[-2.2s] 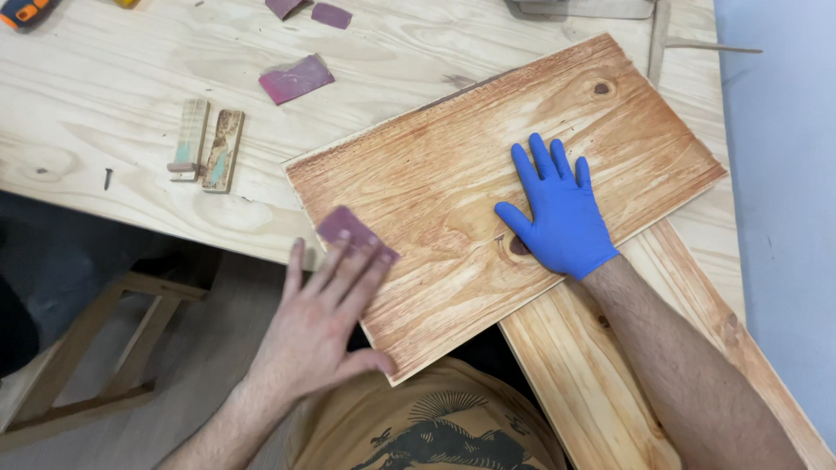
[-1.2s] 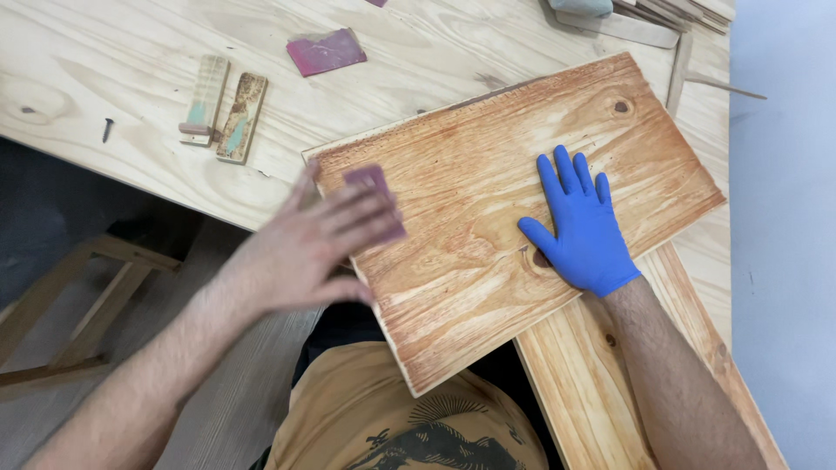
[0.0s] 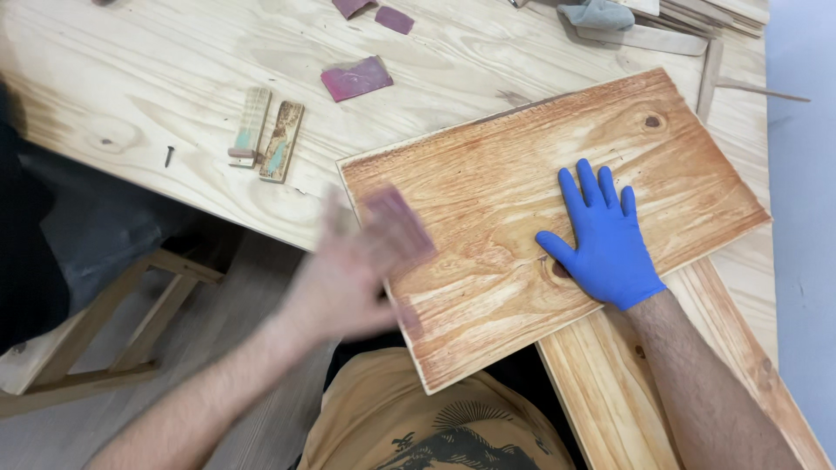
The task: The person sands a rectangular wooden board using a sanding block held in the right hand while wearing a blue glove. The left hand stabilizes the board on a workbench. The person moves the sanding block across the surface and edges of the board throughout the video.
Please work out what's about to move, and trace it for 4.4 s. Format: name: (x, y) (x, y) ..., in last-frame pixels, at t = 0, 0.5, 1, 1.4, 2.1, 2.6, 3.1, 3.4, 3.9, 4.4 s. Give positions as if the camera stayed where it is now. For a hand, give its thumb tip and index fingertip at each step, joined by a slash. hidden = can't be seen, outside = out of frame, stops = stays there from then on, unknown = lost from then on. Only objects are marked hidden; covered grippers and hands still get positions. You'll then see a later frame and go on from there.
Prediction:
rectangular stained wooden board: (551, 214) (552, 214) (551, 218) (548, 218) (536, 218) (534, 218) (527, 213) (525, 205) (516, 208) (541, 205)
purple sandpaper piece: (400, 227) (444, 271) (510, 325) (539, 306) (511, 157) (530, 181) (597, 210) (600, 120) (637, 153) (643, 203)
left hand: (429, 317)/(434, 241) (466, 385)/(479, 290) (506, 457)/(534, 343) (544, 441)/(560, 328) (555, 240)/(532, 170) (566, 264)/(548, 194) (625, 296)/(615, 229) (637, 174)/(616, 137) (640, 177)/(638, 167) (639, 177)/(649, 178)
right hand: (538, 235)/(562, 170) (537, 236)/(563, 170) (541, 240)/(562, 175) (539, 237)/(559, 177) (596, 200)/(618, 159) (601, 197)/(627, 161) (670, 175)/(670, 169) (678, 184)/(714, 166) (721, 180)/(736, 167) (608, 218)/(648, 158)

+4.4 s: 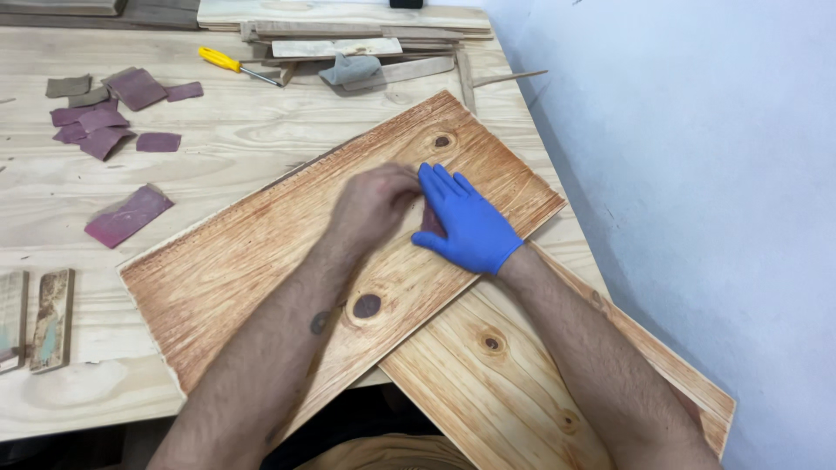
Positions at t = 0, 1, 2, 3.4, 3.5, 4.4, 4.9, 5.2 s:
rectangular stained wooden board: (350, 255) (374, 282) (370, 289) stops
purple sandpaper piece: (432, 214) (398, 313) (503, 174) (467, 182) (494, 179) (441, 183) (467, 170) (430, 224)
left hand: (419, 195)/(426, 192) (404, 198)/(375, 183) (394, 201)/(366, 183) (387, 197)/(371, 181) (387, 197)/(371, 181) (384, 196)/(367, 183) (390, 200)/(367, 182) (400, 202)/(372, 182)
right hand: (409, 240)/(419, 176) (370, 363)/(364, 273) (481, 212)/(510, 166) (458, 243)/(470, 199) (458, 250)/(483, 192) (432, 265)/(432, 197) (438, 249)/(453, 182) (422, 327)/(422, 245)

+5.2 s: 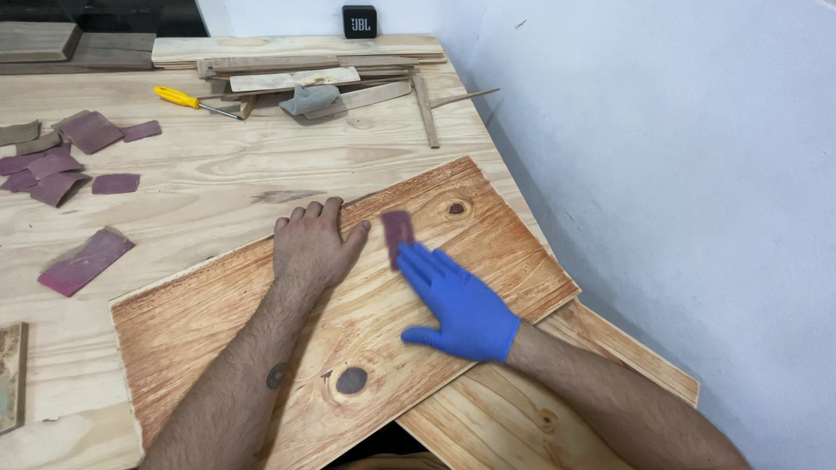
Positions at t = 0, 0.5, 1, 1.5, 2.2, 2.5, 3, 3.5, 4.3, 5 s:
rectangular stained wooden board: (344, 311) (333, 297) (322, 284) (321, 282) (322, 282) (323, 280) (333, 288) (340, 299) stops
purple sandpaper piece: (398, 240) (420, 290) (451, 254) (498, 215) (442, 248) (403, 286) (372, 327) (389, 307) (436, 241) (443, 178)
left hand: (368, 222)/(340, 204) (349, 205)/(310, 204) (328, 194)/(290, 196) (328, 194)/(291, 194) (329, 194)/(292, 192) (329, 193)/(292, 186) (347, 201)/(311, 199) (361, 209)/(326, 204) (352, 209)/(320, 189) (347, 209)/(316, 194)
right hand: (399, 342)/(393, 262) (422, 414)/(413, 315) (430, 357)/(438, 272) (458, 298)/(482, 234) (428, 353)/(432, 268) (411, 406)/(395, 310) (399, 457)/(371, 359) (399, 446)/(383, 336) (417, 346)/(429, 262) (400, 247)/(426, 194)

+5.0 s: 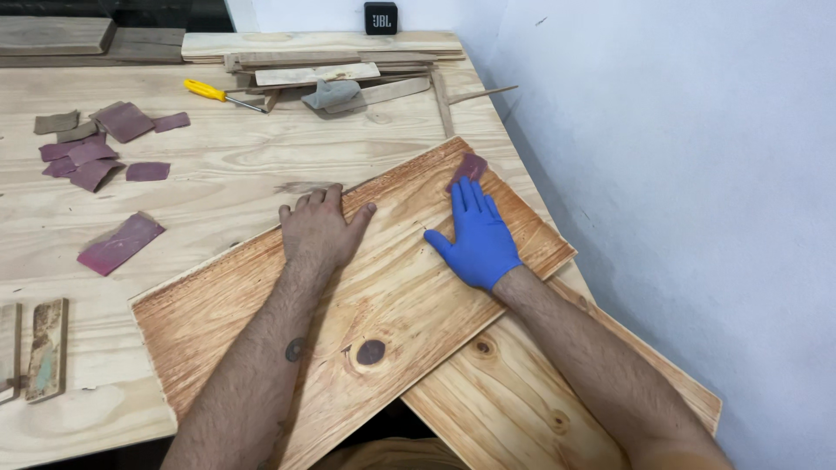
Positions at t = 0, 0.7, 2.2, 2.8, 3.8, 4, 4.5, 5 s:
rectangular stained wooden board: (355, 290) (362, 296) (359, 289) (360, 289) (370, 311) (376, 310) (390, 307) (391, 306)
purple sandpaper piece: (466, 175) (422, 198) (477, 223) (476, 226) (406, 297) (305, 363) (375, 304) (385, 293)
left hand: (371, 204)/(340, 188) (375, 206)/(359, 190) (366, 198)/(347, 193) (364, 199)/(347, 189) (421, 218)/(411, 181) (402, 181)/(418, 164) (261, 196)/(250, 219) (256, 198)/(248, 205)
right hand: (422, 241)/(448, 191) (418, 276)/(412, 216) (460, 313)/(470, 245) (448, 334)/(466, 248) (436, 405)/(403, 326) (362, 425)/(323, 388) (388, 421)/(370, 330) (401, 411)/(379, 321)

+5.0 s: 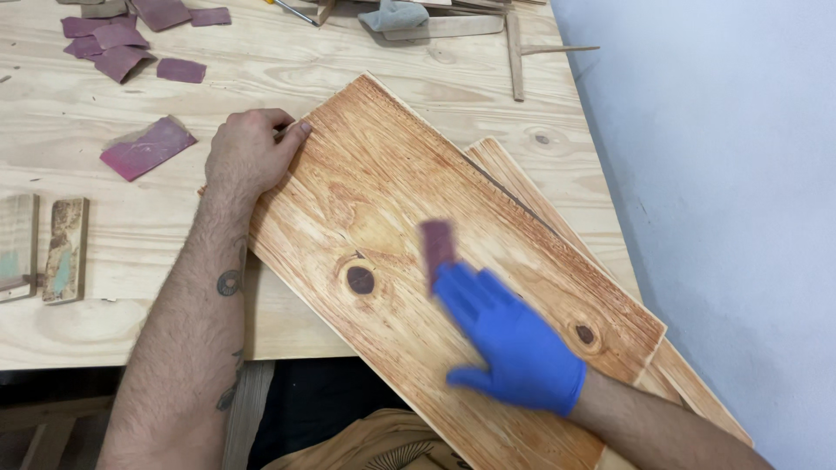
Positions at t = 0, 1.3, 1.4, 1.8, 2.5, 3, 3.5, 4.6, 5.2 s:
rectangular stained wooden board: (430, 266) (428, 265) (429, 265) (432, 271) (443, 267) (446, 264) (452, 256) stops
purple sandpaper piece: (439, 256) (437, 250) (390, 310) (404, 269) (373, 170) (443, 141) (373, 149) (295, 128) (258, 150)
left hand: (306, 123)/(294, 128) (303, 128)/(292, 134) (306, 128)/(295, 133) (312, 125)/(293, 124) (305, 129)/(289, 125) (286, 128)/(275, 146) (252, 94)/(275, 122) (190, 68)/(270, 107) (186, 65)/(267, 108)
right hand: (437, 382)/(429, 285) (436, 382)/(426, 283) (440, 429)/(398, 339) (432, 378)/(405, 299) (366, 255)/(366, 190) (419, 198)/(437, 147) (359, 223)/(363, 168) (263, 210)/(277, 147) (238, 252)/(246, 172)

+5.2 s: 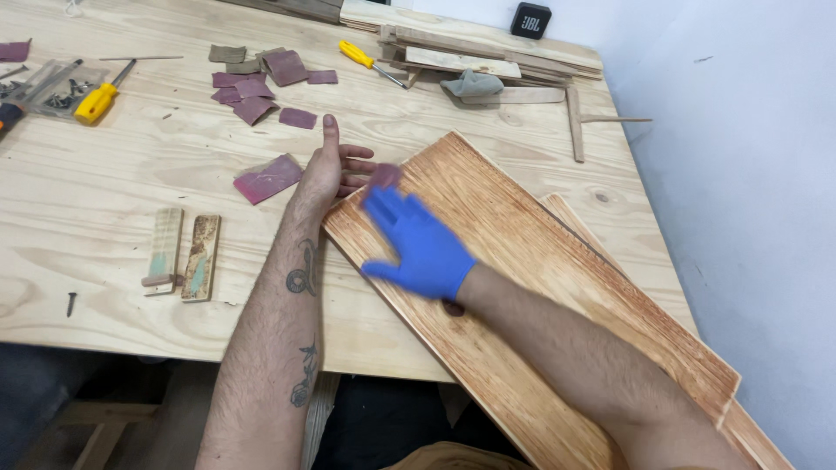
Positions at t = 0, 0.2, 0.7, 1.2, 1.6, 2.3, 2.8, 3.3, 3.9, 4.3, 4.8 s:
rectangular stained wooden board: (519, 296) (522, 298) (523, 297) (523, 297) (518, 298) (517, 299) (515, 301) (510, 301) (507, 291) (491, 259) (479, 248)
purple sandpaper piece: (380, 187) (343, 235) (390, 201) (423, 197) (501, 174) (477, 223) (515, 216) (535, 196) (516, 194) (508, 166) (543, 191)
left hand: (324, 116)/(371, 153) (324, 117)/(372, 153) (359, 123)/(375, 162) (375, 147)/(373, 163) (375, 159)/(373, 165) (376, 163)/(374, 163) (375, 164)/(373, 162) (385, 162)/(381, 159) (450, 207)/(425, 169) (470, 190)/(452, 152) (452, 181)/(427, 146)
right hand: (355, 271)/(362, 204) (345, 330)/(334, 257) (374, 287)/(370, 218) (399, 284)/(406, 214) (470, 208)/(489, 172) (451, 311)/(459, 243) (477, 299)/(494, 232) (502, 246)/(520, 197) (482, 251)/(498, 205) (473, 211)/(489, 173) (514, 241)/(523, 200)

